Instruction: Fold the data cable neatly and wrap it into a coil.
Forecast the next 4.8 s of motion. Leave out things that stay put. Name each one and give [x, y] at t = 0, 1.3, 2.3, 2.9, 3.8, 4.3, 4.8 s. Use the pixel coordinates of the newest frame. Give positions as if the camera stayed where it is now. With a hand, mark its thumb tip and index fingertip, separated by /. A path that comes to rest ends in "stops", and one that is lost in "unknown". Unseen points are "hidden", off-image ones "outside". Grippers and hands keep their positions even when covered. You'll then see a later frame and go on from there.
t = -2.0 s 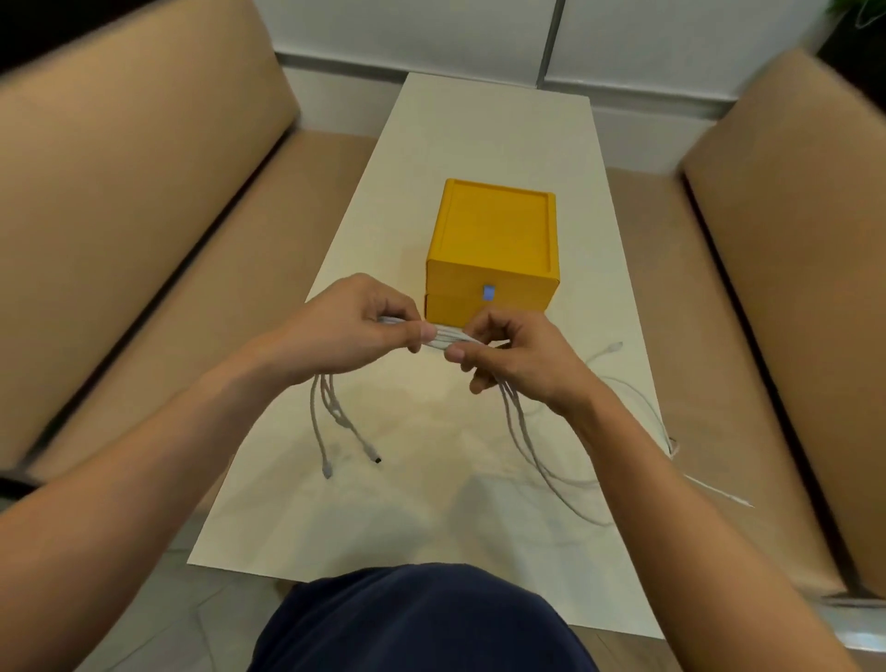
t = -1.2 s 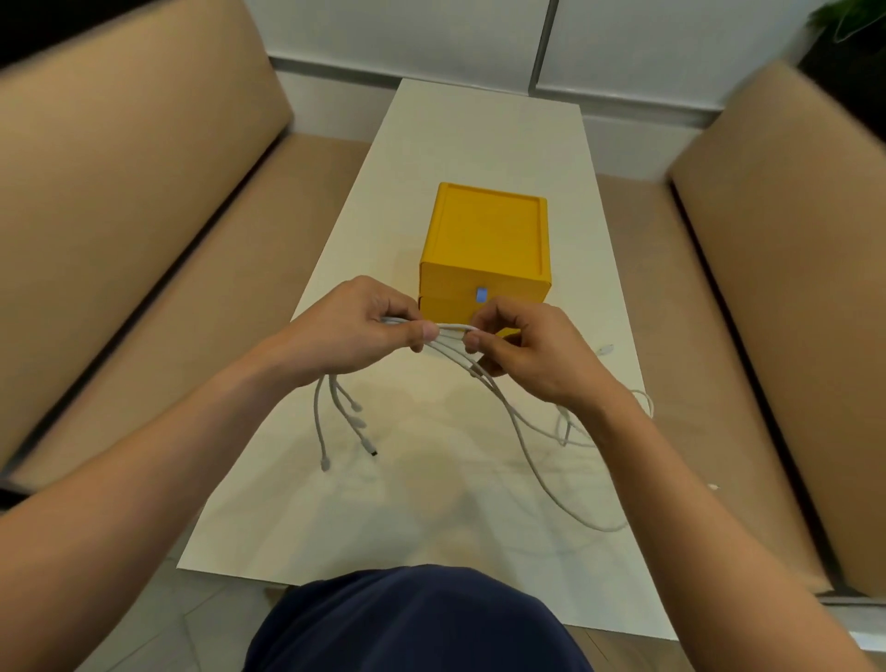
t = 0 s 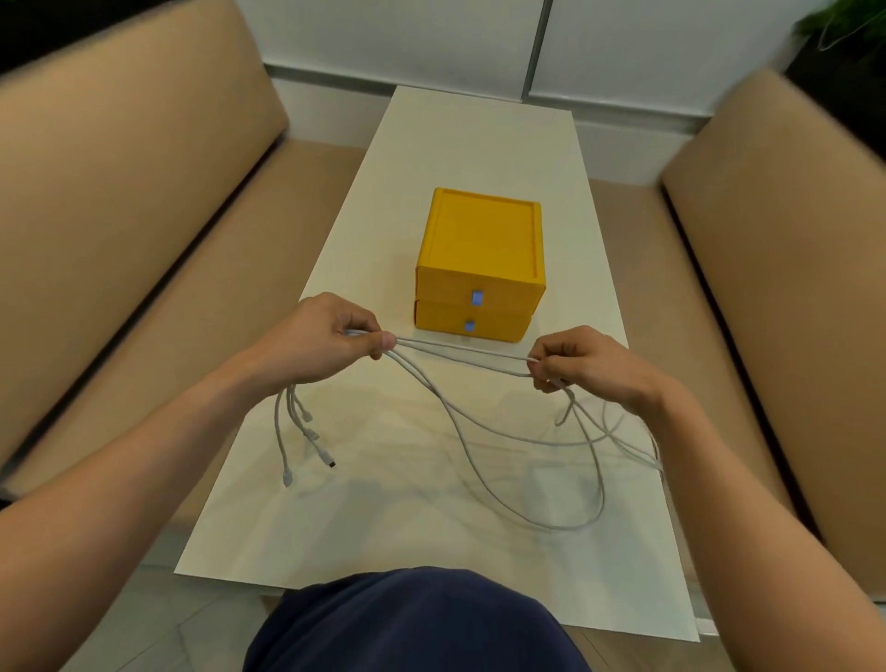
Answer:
bundle of white data cables: [429, 380] [436, 374] [418, 385] [411, 382] [419, 355] [433, 355] [435, 360]
left hand: [396, 333]/[381, 357] [398, 323]/[387, 347] [379, 339]/[365, 363] [359, 326]/[347, 349] [413, 342]/[397, 364] [416, 341]/[404, 364] [422, 339]/[405, 365]
right hand: [536, 363]/[542, 384] [520, 356]/[507, 329] [521, 398]/[519, 345] [556, 386]/[548, 376] [423, 364]/[425, 369] [449, 356]/[458, 384] [458, 358]/[470, 386]

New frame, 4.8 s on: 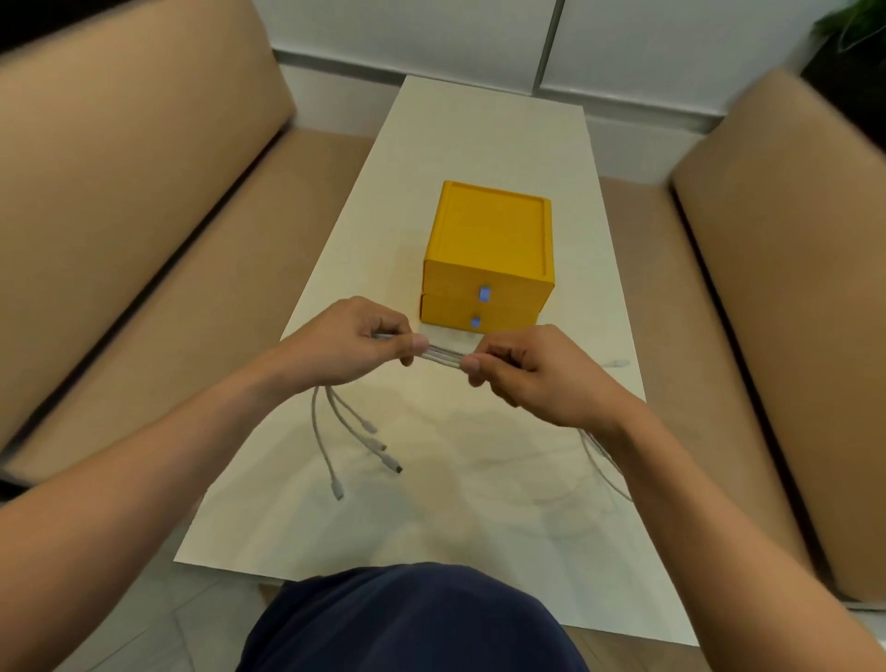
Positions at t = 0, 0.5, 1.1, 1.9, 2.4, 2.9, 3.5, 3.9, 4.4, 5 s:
bundle of white data cables: [443, 356] [448, 375] [466, 357] [469, 349] [468, 367] [459, 352] [476, 345] [467, 351] [470, 334] [474, 337]
left hand: [430, 334]/[412, 359] [441, 374]/[441, 390] [460, 346]/[447, 370] [450, 333]/[432, 357] [452, 357]/[439, 376] [442, 345]/[419, 373] [458, 336]/[454, 357] [453, 341]/[446, 363] [449, 310]/[435, 335] [442, 317]/[429, 343]
right hand: [467, 354]/[478, 383] [460, 367]/[473, 394] [478, 352]/[496, 365] [494, 351]/[509, 385] [491, 361]/[490, 391] [481, 345]/[493, 381] [493, 342]/[504, 379] [489, 347]/[506, 366] [498, 352]/[498, 377] [516, 345]/[511, 355]

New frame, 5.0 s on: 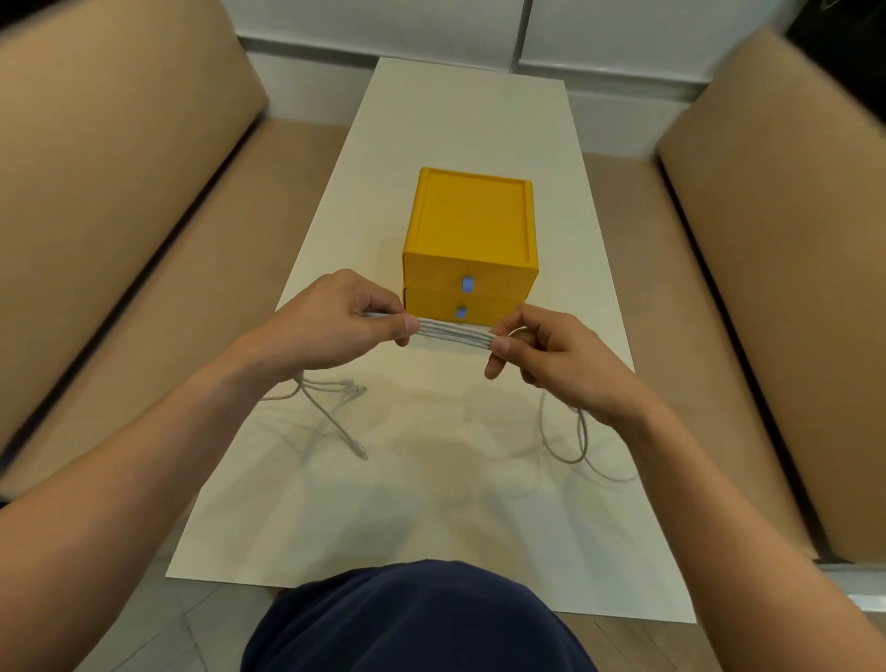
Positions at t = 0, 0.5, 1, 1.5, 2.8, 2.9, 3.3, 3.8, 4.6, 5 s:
bundle of white data cables: [454, 333] [446, 338] [448, 333] [442, 345] [460, 365] [453, 370] [455, 366] [465, 353] [463, 354] [465, 346]
left hand: [420, 314]/[407, 342] [413, 313]/[397, 338] [416, 322]/[377, 349] [409, 328]/[373, 344] [448, 354]/[430, 378] [441, 353]/[426, 375] [439, 346]/[419, 371] [438, 339]/[416, 362] [431, 335]/[432, 350] [445, 336]/[419, 364]
right hand: [498, 339]/[493, 348] [484, 342]/[493, 376] [488, 327]/[499, 360] [478, 337]/[482, 364] [476, 365]/[489, 383] [472, 371]/[485, 394] [479, 364]/[505, 398] [499, 361]/[503, 365] [498, 357]/[502, 383] [491, 343]/[506, 370]

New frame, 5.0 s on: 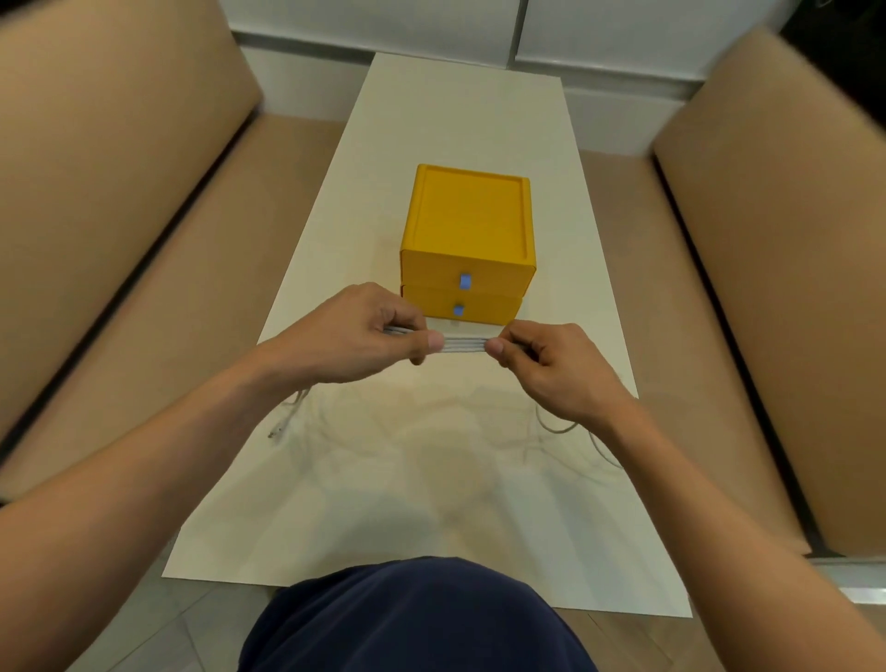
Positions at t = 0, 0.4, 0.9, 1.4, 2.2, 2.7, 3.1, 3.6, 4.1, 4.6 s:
bundle of white data cables: [464, 344] [451, 356] [466, 364] [473, 347] [475, 343] [467, 348] [463, 361] [485, 361] [481, 365] [479, 336]
left hand: [444, 334]/[418, 362] [431, 353]/[411, 376] [462, 358]/[456, 379] [465, 341]/[443, 361] [459, 339]/[440, 369] [451, 346]/[428, 375] [430, 350]/[432, 370] [480, 351]/[475, 378] [471, 347]/[453, 377] [469, 322]/[447, 348]
right hand: [489, 341]/[504, 367] [475, 351]/[489, 379] [473, 365]/[500, 378] [484, 344]/[504, 368] [498, 338]/[514, 363] [485, 340]/[503, 364] [499, 356]/[509, 372] [492, 360]/[507, 373] [501, 359]/[510, 380] [499, 337]/[522, 353]

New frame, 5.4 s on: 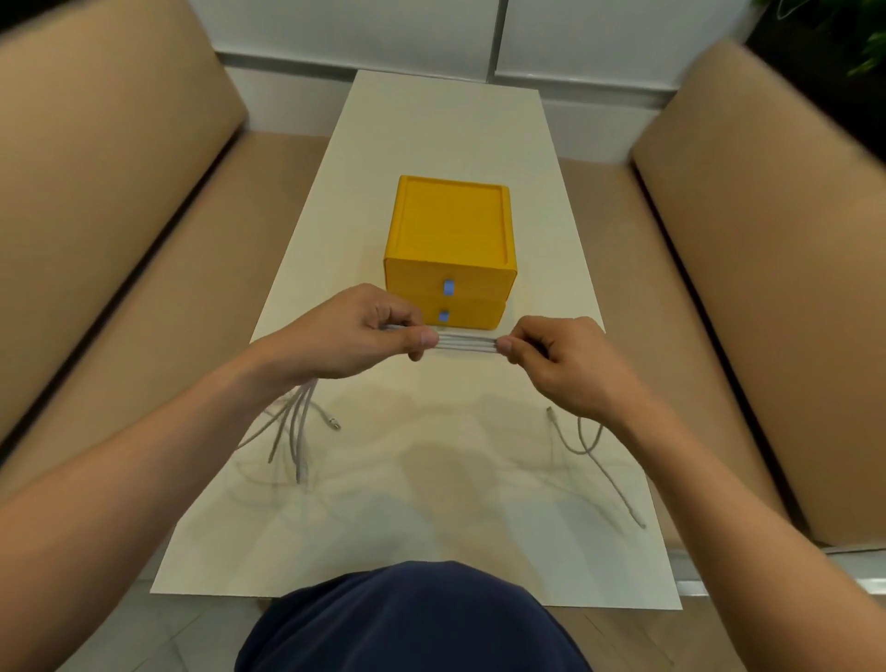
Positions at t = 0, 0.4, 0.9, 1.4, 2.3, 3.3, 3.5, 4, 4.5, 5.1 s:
bundle of white data cables: [467, 342] [470, 343] [463, 347] [466, 372] [461, 368] [441, 345] [442, 344] [445, 348] [436, 358] [422, 370]
left hand: [434, 333]/[417, 357] [440, 338]/[433, 362] [453, 337]/[453, 349] [460, 367]/[439, 385] [441, 354]/[427, 373] [415, 326]/[401, 342] [416, 326]/[403, 345] [430, 339]/[422, 359] [424, 347]/[416, 365] [408, 359]/[402, 377]
right hand: [500, 339]/[513, 365] [498, 337]/[512, 360] [480, 338]/[492, 366] [477, 373]/[487, 377] [485, 369]/[503, 398] [513, 369]/[549, 395] [540, 369]/[553, 387] [563, 309]/[591, 314] [564, 328]/[578, 338] [572, 338]/[588, 335]

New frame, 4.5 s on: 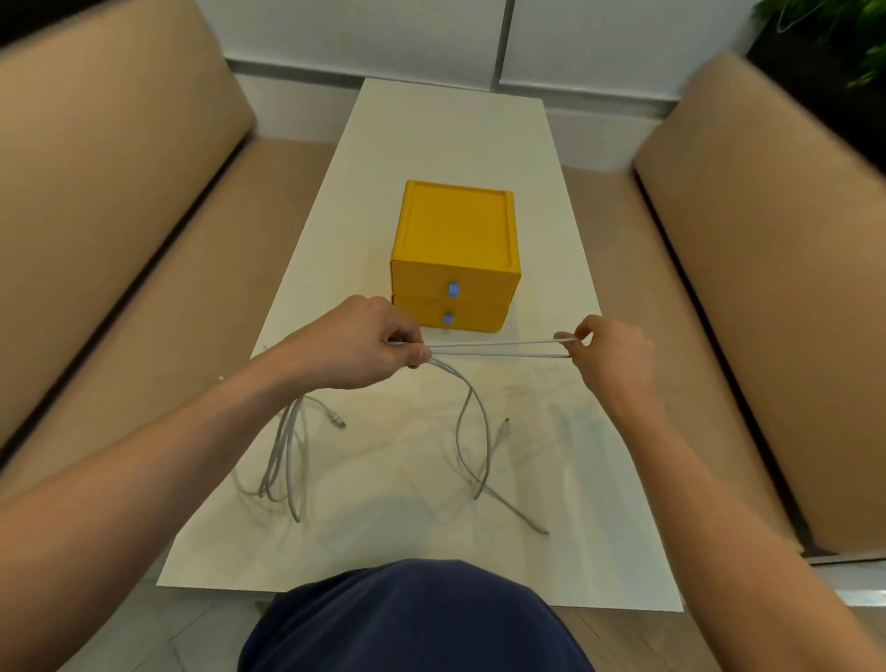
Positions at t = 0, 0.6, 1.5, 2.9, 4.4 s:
bundle of white data cables: [442, 358] [427, 369] [409, 358] [439, 336] [445, 343]
left hand: [431, 345]/[422, 362] [414, 357]/[408, 374] [394, 345]/[387, 368] [424, 335]/[415, 358] [427, 321]/[409, 348]
right hand: [567, 330]/[581, 341] [575, 341]/[590, 338] [546, 337]/[567, 323] [462, 331]/[468, 326] [469, 342]/[498, 382]

